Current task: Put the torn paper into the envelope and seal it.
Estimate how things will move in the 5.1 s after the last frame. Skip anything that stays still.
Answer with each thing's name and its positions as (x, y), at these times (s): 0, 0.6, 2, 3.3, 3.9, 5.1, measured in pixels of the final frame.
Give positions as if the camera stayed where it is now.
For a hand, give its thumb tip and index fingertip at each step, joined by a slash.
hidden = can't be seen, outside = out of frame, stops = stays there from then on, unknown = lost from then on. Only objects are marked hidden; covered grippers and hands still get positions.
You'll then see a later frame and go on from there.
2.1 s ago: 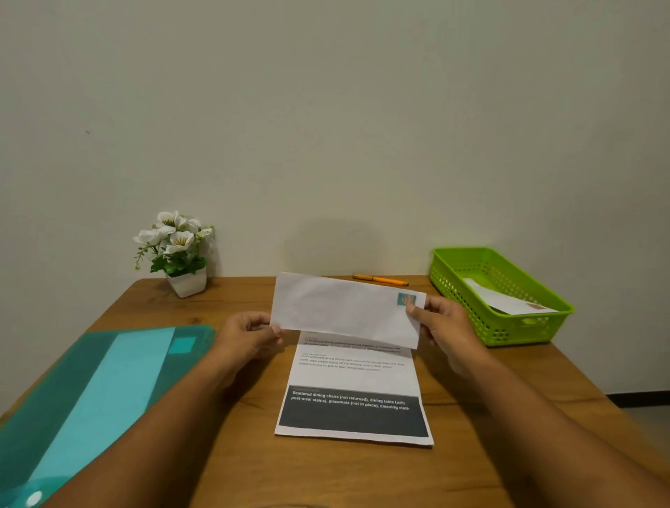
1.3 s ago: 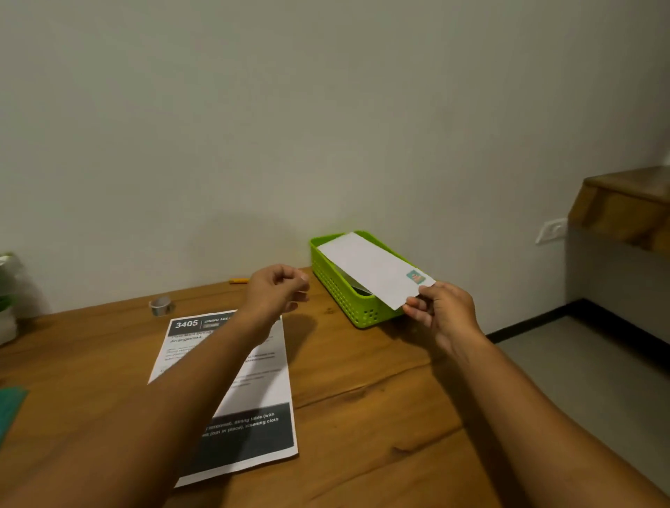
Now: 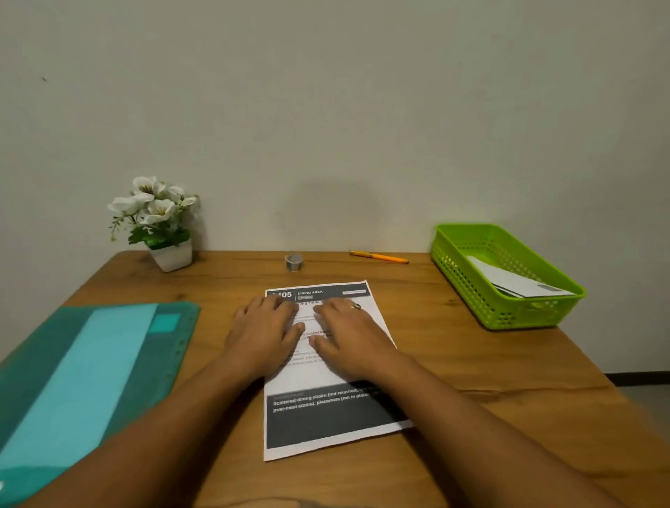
left hand: (303, 320)/(298, 301) (294, 308)/(291, 284) (301, 307)/(281, 274) (265, 300)/(271, 303) (286, 302)/(287, 298) (300, 307)/(301, 283)
right hand: (313, 332)/(316, 307) (337, 317)/(358, 281) (353, 307)/(380, 272) (380, 302)/(368, 295) (372, 311)/(364, 304) (303, 314)/(305, 291)

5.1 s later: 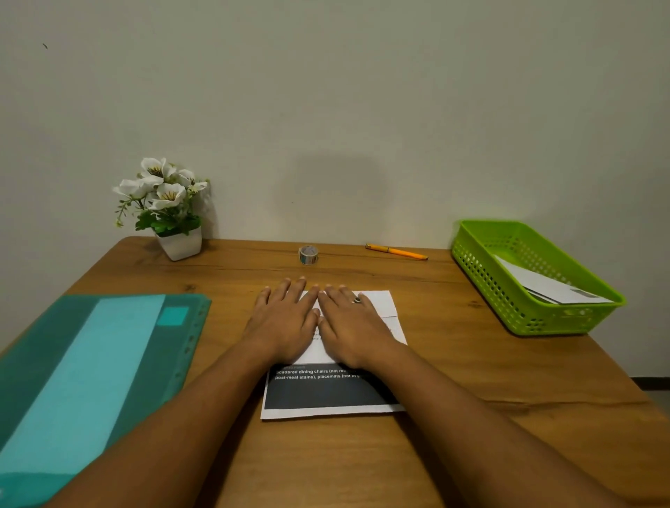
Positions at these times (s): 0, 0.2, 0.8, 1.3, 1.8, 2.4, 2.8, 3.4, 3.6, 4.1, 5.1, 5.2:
printed sheet of paper: (333, 351) (336, 350) (344, 351) (335, 350) (342, 351) (342, 360) (343, 377) (339, 394) (336, 397) (335, 398) (339, 353) (340, 353)
left hand: (316, 305)/(317, 279) (319, 306)/(311, 278) (339, 307)/(330, 277) (307, 300)/(302, 271) (306, 300)/(301, 272) (318, 331)/(311, 296) (319, 347)/(308, 312) (315, 357)/(314, 327) (315, 361)/(319, 325) (321, 358)/(328, 310) (317, 319)/(324, 311) (318, 323)/(325, 315)
right hand: (320, 313)/(322, 288) (333, 317)/(347, 285) (364, 313)/(380, 284) (336, 308)/(346, 282) (359, 308)/(366, 283) (372, 326)/(378, 291) (374, 344)/(366, 296) (371, 359)/(366, 324) (370, 365)/(356, 309) (359, 365)/(349, 312) (353, 321)/(355, 298) (352, 322)/(353, 300)

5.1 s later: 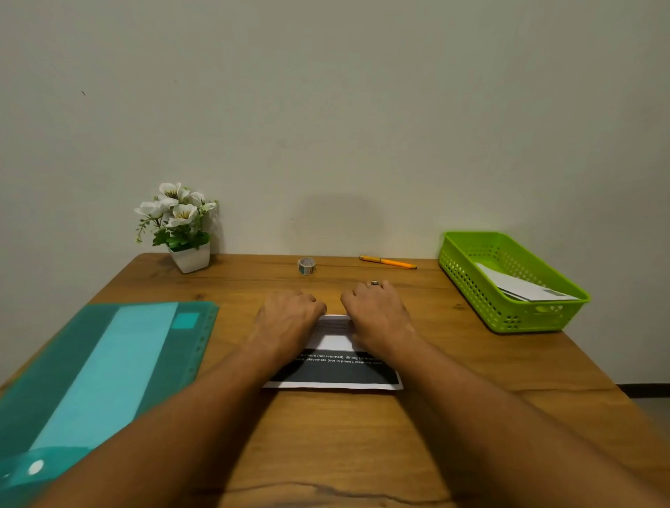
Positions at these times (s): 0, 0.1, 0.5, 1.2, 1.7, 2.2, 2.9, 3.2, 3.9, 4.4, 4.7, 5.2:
printed sheet of paper: (334, 350) (335, 350) (330, 352) (343, 356) (336, 331) (328, 327) (344, 326) (348, 325) (339, 325) (337, 327) (341, 326) (346, 335)
left hand: (314, 320)/(319, 313) (315, 324)/(321, 316) (305, 328)/(314, 325) (343, 347)/(330, 313) (332, 319)/(332, 296) (310, 306)/(304, 282) (328, 307)/(312, 283) (349, 313)/(342, 288) (300, 308)/(293, 282) (300, 309)/(293, 284) (314, 320)/(299, 291) (317, 338)/(311, 294)
right hand: (346, 322)/(348, 301) (346, 323)/(346, 302) (343, 326)/(339, 314) (354, 351)/(361, 317) (335, 321)/(332, 298) (343, 310)/(362, 287) (363, 310)/(374, 288) (365, 310)/(375, 287) (310, 312)/(314, 291) (375, 309)/(378, 289) (366, 315)/(382, 289) (366, 340)/(365, 286)

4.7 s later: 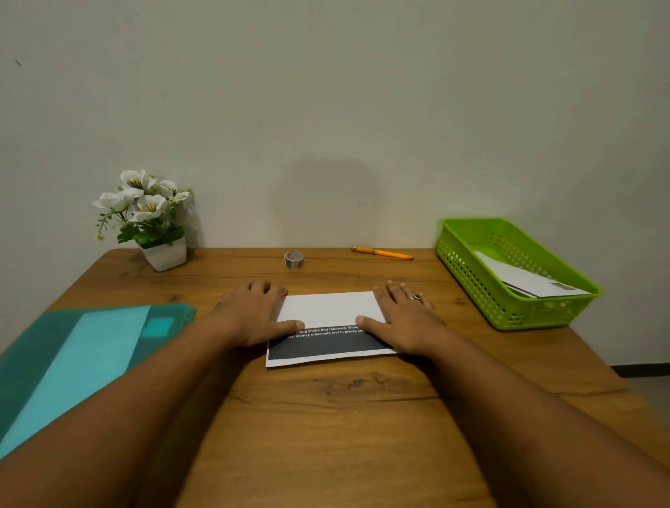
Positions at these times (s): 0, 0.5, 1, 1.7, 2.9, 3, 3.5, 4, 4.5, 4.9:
printed sheet of paper: (332, 327) (337, 339) (332, 337) (325, 324) (316, 319) (319, 318) (331, 325) (330, 342) (331, 338) (323, 314)
left hand: (302, 322)/(285, 289) (306, 343)/(298, 293) (300, 322)/(295, 297) (325, 340)/(314, 309) (287, 316)/(285, 286) (287, 316)/(285, 286) (300, 331)/(282, 310) (301, 349)/(284, 325) (291, 318)/(287, 315) (289, 285)/(296, 278)
right hand: (359, 315)/(376, 284) (360, 343)/(357, 283) (359, 332)/(343, 270) (329, 339)/(337, 309) (307, 325)/(316, 292) (331, 318)/(344, 288) (341, 329)/(367, 293) (343, 347)/(369, 305) (345, 347)/(364, 312) (317, 289)/(319, 263)

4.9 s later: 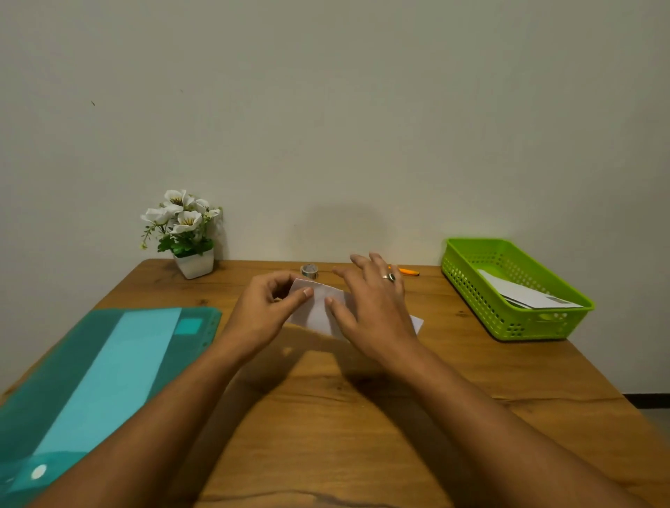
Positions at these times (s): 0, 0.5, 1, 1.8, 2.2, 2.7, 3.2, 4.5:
printed sheet of paper: (337, 314) (320, 309) (309, 294) (327, 266) (329, 280) (347, 280) (343, 297) (338, 314)
left hand: (308, 288)/(314, 282) (306, 265)/(314, 268) (275, 240)/(279, 243) (301, 249)/(271, 204) (334, 245)/(337, 243) (323, 234)/(318, 218) (319, 231)/(325, 233) (306, 311)/(308, 291)
right hand: (332, 291)/(334, 271) (315, 269)/(303, 277) (349, 288)/(358, 313) (376, 241)/(369, 246) (346, 236)/(349, 237) (349, 232)/(343, 245) (329, 243)/(323, 253) (386, 293)/(381, 298)

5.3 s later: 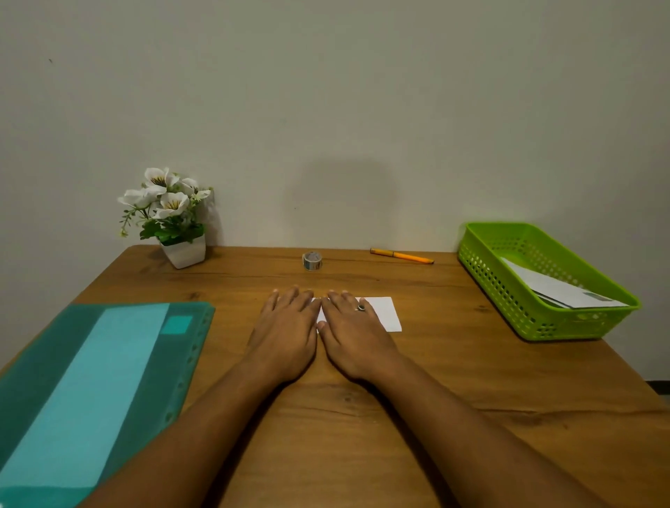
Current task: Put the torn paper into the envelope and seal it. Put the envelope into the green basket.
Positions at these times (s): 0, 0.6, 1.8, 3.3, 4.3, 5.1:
printed sheet of paper: (333, 314) (343, 315) (339, 315) (325, 326) stops
teal plastic folder: (92, 393) (92, 393) (92, 393) (92, 393) (105, 422) (99, 420)
plain white envelope: (94, 384) (94, 384) (94, 384) (94, 384) (94, 384) (65, 410)
left hand: (317, 315)/(319, 291) (326, 315)/(305, 286) (308, 312)/(299, 283) (157, 370)/(156, 346) outside/(13, 492) outside/(8, 480)
right hand: (321, 318)/(323, 292) (362, 318)/(377, 288) (363, 318)/(378, 288) (184, 386)/(197, 341) outside/(28, 487) outside

